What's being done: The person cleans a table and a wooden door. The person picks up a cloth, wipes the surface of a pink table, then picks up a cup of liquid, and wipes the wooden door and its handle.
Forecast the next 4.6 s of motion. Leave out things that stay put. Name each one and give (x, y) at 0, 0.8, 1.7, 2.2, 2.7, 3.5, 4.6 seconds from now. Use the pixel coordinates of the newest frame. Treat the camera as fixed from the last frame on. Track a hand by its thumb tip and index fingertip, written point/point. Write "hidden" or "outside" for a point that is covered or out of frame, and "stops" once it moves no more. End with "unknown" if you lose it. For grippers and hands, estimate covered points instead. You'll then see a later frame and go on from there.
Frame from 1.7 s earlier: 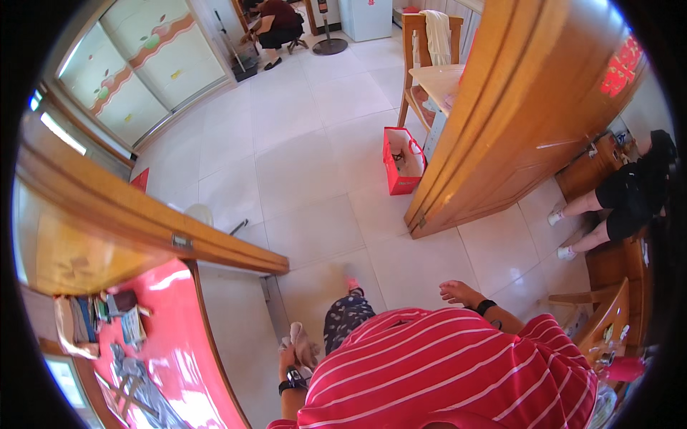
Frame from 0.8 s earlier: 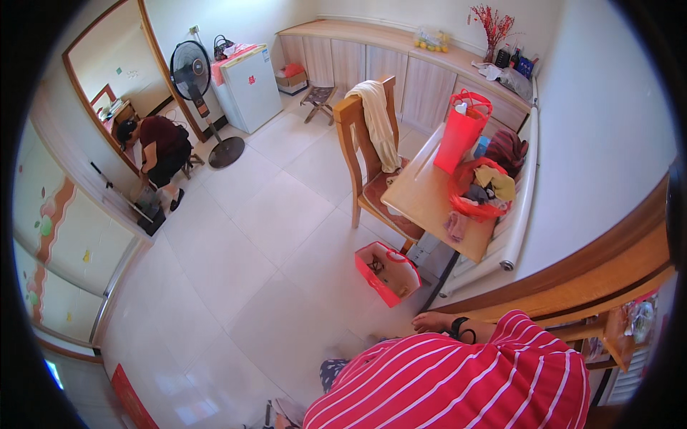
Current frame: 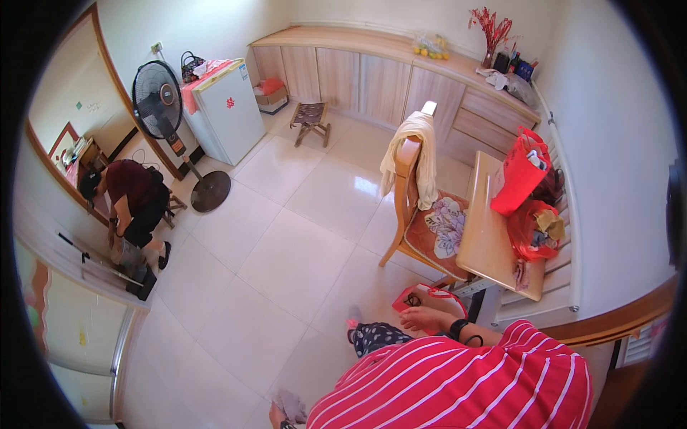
grey-beige cleaning cloth: (291, 406) hidden (291, 142) (333, 102) (347, 91) (360, 74) (377, 53)
green lettuce seed packet: hidden (426, 40) (426, 40) (426, 40) (426, 47) (448, 33) (382, 39)
left hand: (274, 399)/(276, 396) (239, 284)/(239, 289) (285, 134)/(289, 138) (330, 97)/(335, 101) (342, 86)/(348, 91) (355, 69)/(358, 72) (377, 49)/(378, 53)
right hand: (405, 317)/(400, 317) (321, 179)/(321, 184) (409, 79)/(408, 80) (425, 50)/(424, 50) (424, 53)/(424, 50) (456, 34)/(456, 34) (389, 38)/(387, 40)

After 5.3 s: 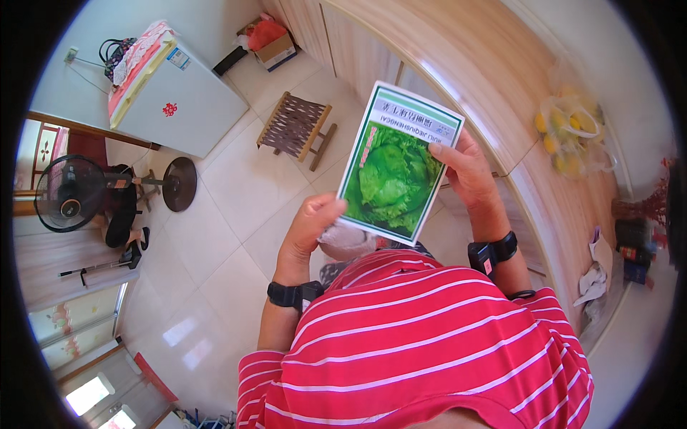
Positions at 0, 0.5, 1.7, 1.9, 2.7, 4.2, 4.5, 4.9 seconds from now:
grey-beige cleaning cloth: (347, 242) (261, 270) (261, 206) (256, 205) (252, 200) hidden (271, 205) (276, 201)
green lettuce seed packet: (399, 163) (271, 202) (260, 146) (259, 149) (259, 150) (287, 157) (292, 154) (298, 149)
left hand: (341, 208)/(349, 203) (262, 237)/(271, 218) (247, 166)/(258, 171) (243, 166)/(254, 170) (240, 161)/(246, 166) unknown
right hand: (433, 145)/(429, 119) (349, 178)/(346, 162) (323, 185)/(323, 165) (330, 182)/(327, 165) (321, 194)/(317, 179) (340, 202)/(335, 191) (346, 199)/(340, 189) (350, 194)/(344, 186)

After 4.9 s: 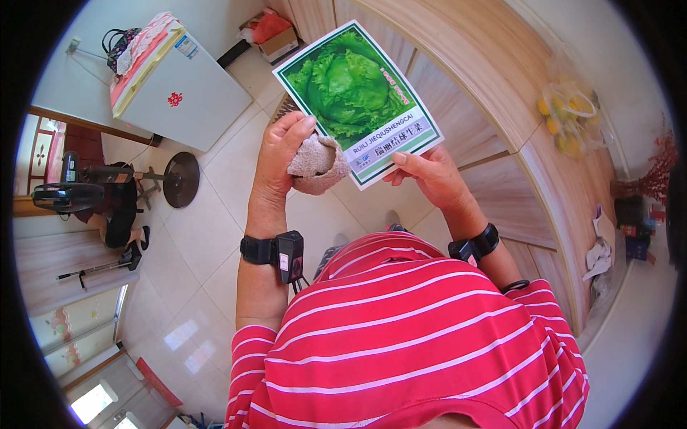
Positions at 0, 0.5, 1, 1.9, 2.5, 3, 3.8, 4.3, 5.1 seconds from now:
grey-beige cleaning cloth: (319, 164) (321, 163) (320, 163) (330, 169) (335, 177) (337, 170) (334, 167) (324, 178) (226, 267)
green lettuce seed packet: (357, 103) (361, 104) (360, 102) (356, 93) (356, 106) (358, 101) (348, 100) (342, 112) (200, 263)
left hand: (310, 118)/(311, 129) (313, 120)/(317, 127) (313, 121)/(315, 130) (332, 131)/(334, 124) (339, 137)/(344, 133) (345, 130)/(349, 128) (332, 122)/(338, 126) (326, 138)/(334, 141) (202, 268)/(209, 257)
right hand: (398, 154)/(388, 149) (403, 152)/(390, 148) (409, 147)/(396, 141) (414, 140)/(403, 126) (412, 140)/(406, 125) (412, 121)/(404, 108) (402, 107)/(391, 106) (396, 101)/(384, 97) (393, 146)/(389, 146)

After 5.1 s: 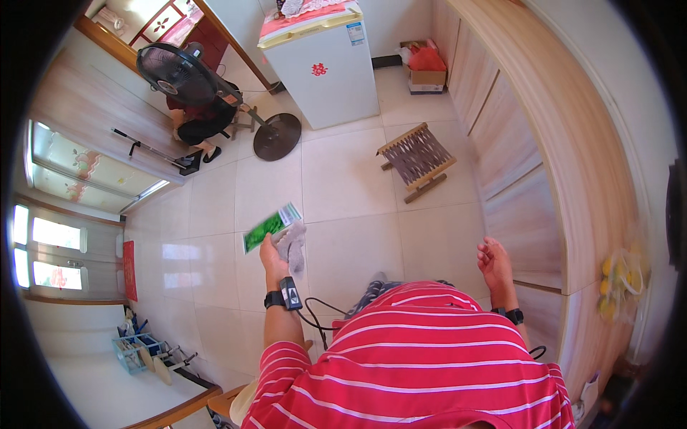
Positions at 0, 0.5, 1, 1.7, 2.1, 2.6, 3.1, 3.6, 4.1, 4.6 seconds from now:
grey-beige cleaning cloth: (293, 247) (269, 253) (286, 261) (252, 269) (250, 262) (244, 256) (294, 249) (377, 263) (439, 231) (409, 209)
green lettuce seed packet: (272, 227) (242, 245) (268, 235) (226, 278) (225, 274) (216, 267) (304, 213) (432, 251) (547, 244) (576, 207)
left hand: (271, 233)/(284, 228) (245, 249)/(254, 244) (262, 246)/(270, 245) (242, 259)/(252, 256) (238, 253)/(249, 251) (225, 251)/(239, 245) (290, 223)/(292, 228) (400, 252)/(395, 256) (446, 206)/(443, 214) (416, 185)/(416, 191)
right hand: (493, 242)/(489, 239) (480, 249)/(476, 246) (468, 255)/(463, 253) (454, 261)/(449, 258) (454, 267)/(450, 263) (453, 264)/(450, 260) (438, 260)/(434, 256) (445, 262)/(441, 257) (544, 267)/(538, 260) (566, 230)/(569, 226)

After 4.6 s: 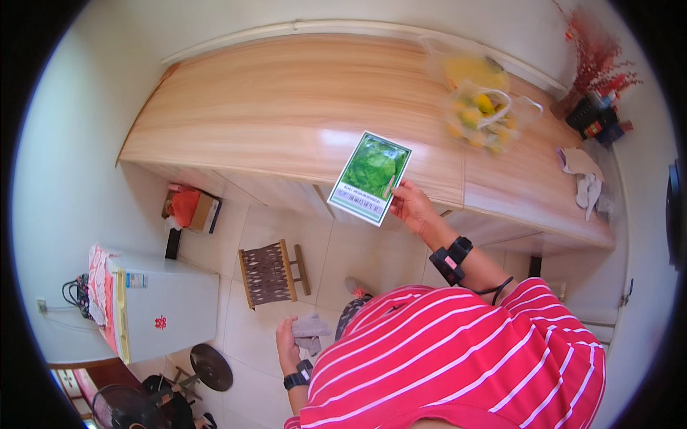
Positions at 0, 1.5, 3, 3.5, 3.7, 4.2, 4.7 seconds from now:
grey-beige cleaning cloth: (309, 334) (383, 370) (382, 381) (372, 409) (371, 424) outside outside
green lettuce seed packet: (370, 178) (307, 134) hidden hidden hidden hidden hidden
left hand: (289, 319)/(295, 319) (385, 379)/(384, 377) (384, 395)/(381, 391) (379, 420)/(379, 415) outside/(379, 426) outside outside
right hand: (392, 188)/(389, 181) (282, 175)/(275, 159) (271, 316)/(270, 314) (251, 374)/(251, 370) (256, 418)/(258, 416) outside outside

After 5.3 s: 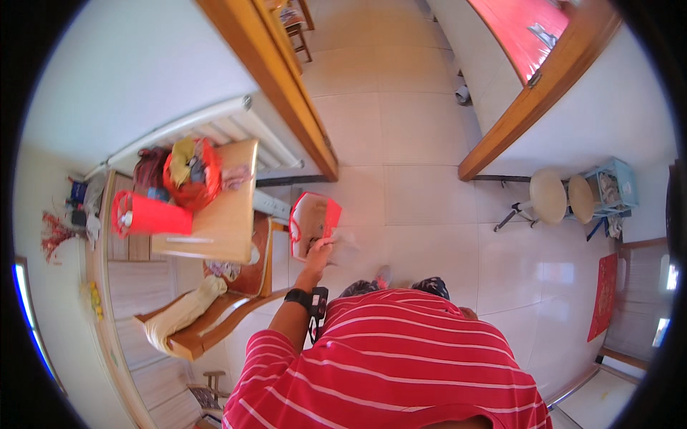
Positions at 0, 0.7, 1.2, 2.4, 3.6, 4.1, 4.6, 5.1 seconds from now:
grey-beige cleaning cloth: (342, 249) (430, 128) (437, 77) (527, 84) (519, 65) (546, 88) (531, 62) (529, 62)
left hand: (331, 249)/(335, 245) (422, 125)/(425, 113) (429, 65)/(436, 57) (504, 46)/(508, 45) (510, 48)/(513, 46) stops
right hand: (454, 316)/(457, 318) (472, 143)/(463, 144) (450, 71)/(447, 72) (519, 71)/(533, 78) (519, 62)/(523, 61) (537, 74)/(547, 80) (528, 60)/(533, 63) (547, 109)/(554, 112)

